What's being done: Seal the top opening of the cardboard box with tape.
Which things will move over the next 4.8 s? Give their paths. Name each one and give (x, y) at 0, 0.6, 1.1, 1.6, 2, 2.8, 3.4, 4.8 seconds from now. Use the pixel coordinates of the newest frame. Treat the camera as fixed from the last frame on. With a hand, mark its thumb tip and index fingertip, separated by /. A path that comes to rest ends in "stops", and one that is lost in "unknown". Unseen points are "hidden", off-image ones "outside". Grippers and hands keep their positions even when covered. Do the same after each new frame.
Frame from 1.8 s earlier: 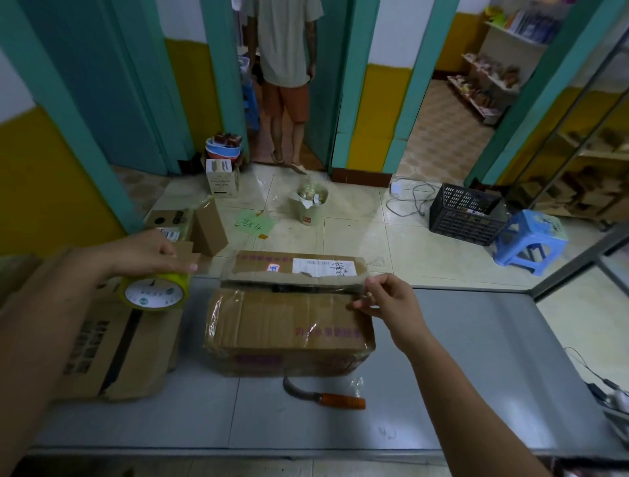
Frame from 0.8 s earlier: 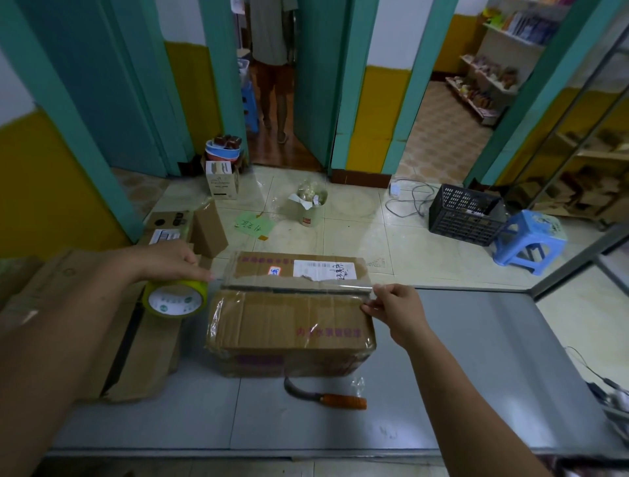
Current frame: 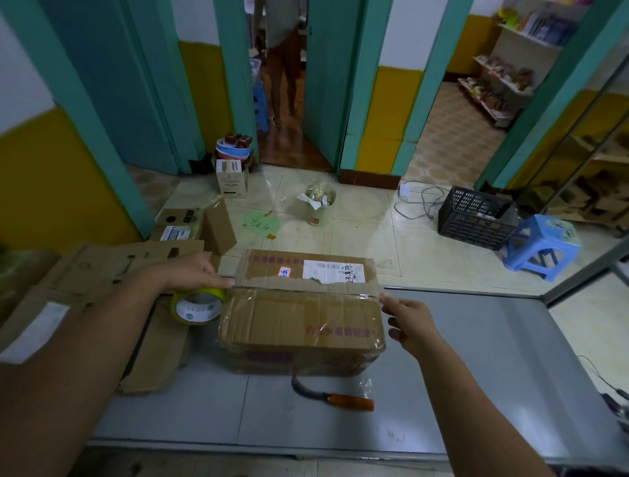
brown cardboard box with white label: (303, 312) (303, 312) (303, 312) (303, 312) (303, 312) (303, 312) (320, 298) (323, 298)
yellow-green roll of clear tape: (199, 305) (203, 306) (203, 306) (204, 307) (203, 305) (203, 305) (255, 349) (253, 376)
curved knife with orange handle: (332, 398) (332, 398) (332, 398) (332, 398) (328, 395) (275, 319) (350, 306) (292, 307)
left hand: (236, 284)/(202, 278) (236, 284)/(212, 290) (236, 284)/(213, 290) (236, 284)/(210, 288) (237, 283)/(213, 291) (238, 283)/(243, 244) (277, 318)/(260, 279) (279, 348)/(260, 294)
right hand: (380, 294)/(379, 309) (370, 299)/(356, 323) (367, 297)/(359, 318) (362, 396)/(363, 394) (336, 401)/(339, 391) (278, 339)/(276, 335) (356, 320)/(348, 315) (298, 317)/(297, 329)

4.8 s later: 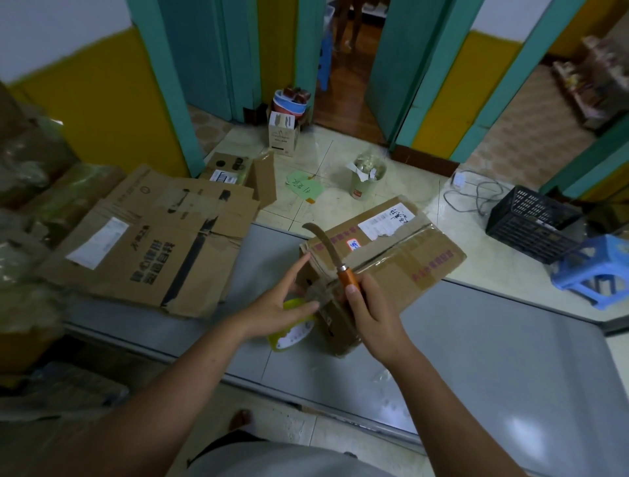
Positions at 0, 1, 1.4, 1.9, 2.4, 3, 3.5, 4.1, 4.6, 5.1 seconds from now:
yellow-green roll of clear tape: (292, 328) (277, 329) (280, 330) (275, 329) (267, 328) (270, 322) (270, 324) (283, 301) (296, 292) (289, 294)
curved knife with orange handle: (344, 270) (332, 326) (331, 323) (337, 369) (350, 373) stops
left hand: (321, 307)/(311, 250) (311, 307)/(310, 249) (313, 308)/(311, 246) (308, 309)/(313, 250) (301, 314)/(306, 251) (301, 314)/(314, 251) (302, 315)/(313, 251) (322, 303)/(319, 226) (338, 292)/(314, 222) (306, 273)/(277, 292)
right hand: (350, 282)/(344, 293) (339, 346)/(342, 351) (334, 341)/(341, 355) (344, 375)/(350, 373) (354, 372)/(359, 374) (319, 285)/(329, 272) (321, 288)/(325, 270) (307, 292)/(307, 288) (329, 279)/(330, 284) (376, 244)/(374, 249)

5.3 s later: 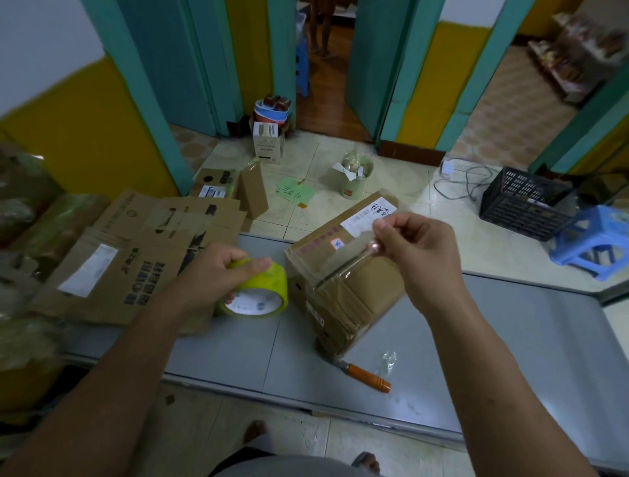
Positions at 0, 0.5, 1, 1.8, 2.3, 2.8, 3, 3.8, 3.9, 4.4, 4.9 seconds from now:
brown cardboard box with white label: (356, 269) (356, 269) (356, 269) (356, 269) (356, 269) (356, 269) (356, 269) (360, 255) (367, 254) (394, 247) (391, 248)
yellow-green roll of clear tape: (255, 289) (247, 251) (252, 219) (252, 227) (255, 239) (271, 252) (273, 257) (261, 269) (272, 275) (334, 296) (339, 298)
left hand: (268, 259)/(231, 282) (271, 245)/(238, 244) (276, 219)/(244, 206) (277, 229)/(253, 215) (278, 240)/(256, 231) (291, 254)/(270, 249) (285, 254)/(269, 254) (287, 266)/(290, 244) (300, 272)/(307, 232) (350, 290)/(370, 253) (357, 295)/(371, 255)
right hand: (378, 225)/(374, 229) (395, 308)/(381, 315) (389, 344)/(379, 345) (382, 354)/(374, 355) (372, 351)/(366, 353) (356, 334)/(344, 342) (355, 336)/(337, 349) (384, 322)/(391, 276) (401, 317)/(406, 273) (453, 294)/(445, 263) (370, 374)/(382, 367)

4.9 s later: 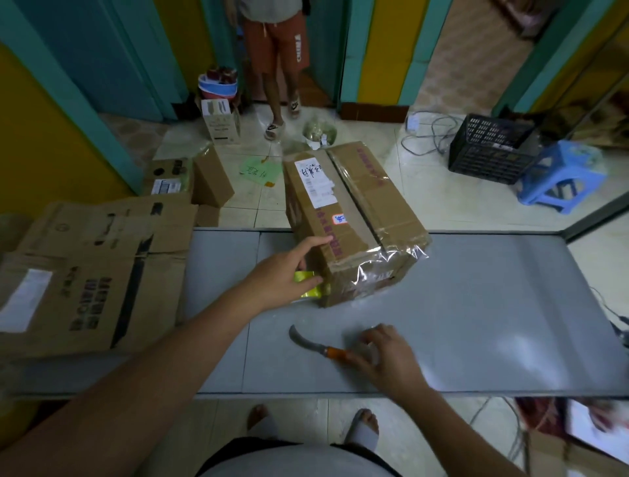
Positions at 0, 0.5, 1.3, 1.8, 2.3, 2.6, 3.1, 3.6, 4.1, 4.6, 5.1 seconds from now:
yellow-green roll of clear tape: (303, 285) (286, 288) (277, 298) (287, 287) (288, 279) (288, 277) (280, 286) (276, 287) (274, 285) (273, 288) (265, 288)
curved knife with orange handle: (328, 351) (374, 360) (333, 312) (327, 299) (322, 292) (326, 324) (340, 360) stops
left hand: (321, 278)/(330, 234) (310, 265)/(330, 232) (309, 281)/(327, 231) (309, 267)/(328, 226) (309, 263)/(329, 223) (310, 263)/(331, 224) (308, 268)/(329, 227) (308, 270)/(329, 236) (307, 270)/(331, 232) (305, 273)/(328, 235) (296, 273)/(324, 233)
right hand: (348, 353)/(360, 344) (374, 372)/(373, 364) (334, 319)/(330, 319) (326, 303)/(326, 306) (323, 295)/(321, 302) (328, 324)/(331, 341) (339, 364)/(350, 361) (311, 277)/(323, 244) (322, 290)/(329, 243) (314, 279)/(326, 243) (313, 282)/(325, 243)

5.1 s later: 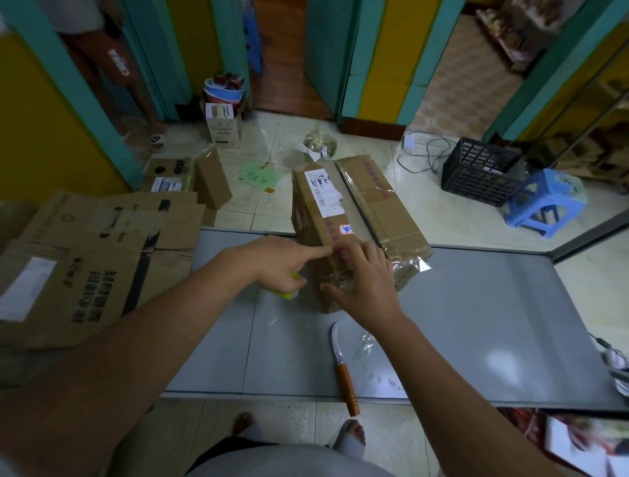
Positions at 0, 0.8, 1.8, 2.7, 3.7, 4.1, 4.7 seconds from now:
brown cardboard box with white label: (359, 228) (359, 228) (361, 232) (371, 237) (371, 237) (378, 236) (377, 235)
yellow-green roll of clear tape: (289, 285) (267, 294) (294, 318) stops
left hand: (308, 276)/(336, 239) (287, 291)/(295, 253) (371, 274)/(368, 255) (331, 274)/(345, 252) (326, 272)/(321, 259) (334, 285)/(321, 260) (347, 249)/(328, 234)
right hand: (324, 285)/(337, 248) (325, 292)/(340, 246) (391, 270)/(387, 250) (412, 277)/(400, 254) (422, 282)/(421, 279) (394, 291)/(414, 260) (447, 258)/(441, 260)

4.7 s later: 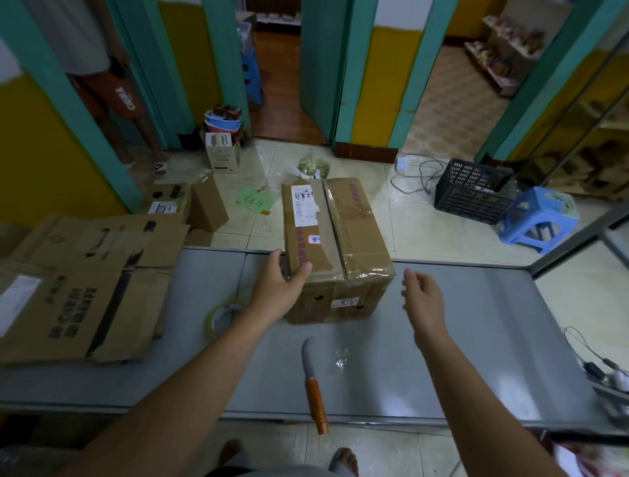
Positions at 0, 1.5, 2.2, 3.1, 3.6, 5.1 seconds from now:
brown cardboard box with white label: (337, 249) (352, 272) (333, 289) (366, 268) stops
yellow-green roll of clear tape: (226, 322) (226, 322) (226, 322) (226, 322) (228, 324) (310, 296)
left hand: (308, 263)/(293, 249) (300, 219)/(301, 203) (295, 253)/(263, 252) (353, 259)/(333, 238) (245, 355)/(230, 320) (324, 296)/(296, 305)
right hand: (406, 270)/(404, 273) (401, 308)/(416, 297) (396, 281)/(398, 277) (412, 276)/(417, 276) (376, 275)/(381, 266) (373, 277)/(373, 264)

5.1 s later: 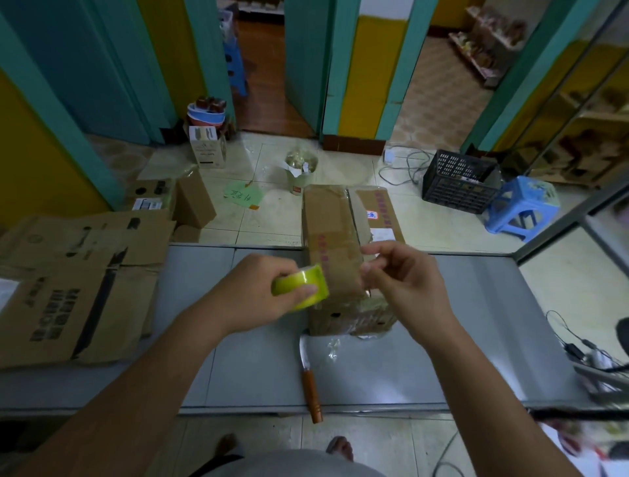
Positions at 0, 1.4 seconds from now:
yellow-green roll of clear tape: (301, 287) (291, 313)
left hand: (316, 288)/(287, 297) (309, 291)/(273, 293)
right hand: (363, 267)/(364, 255) (426, 291)/(445, 288)

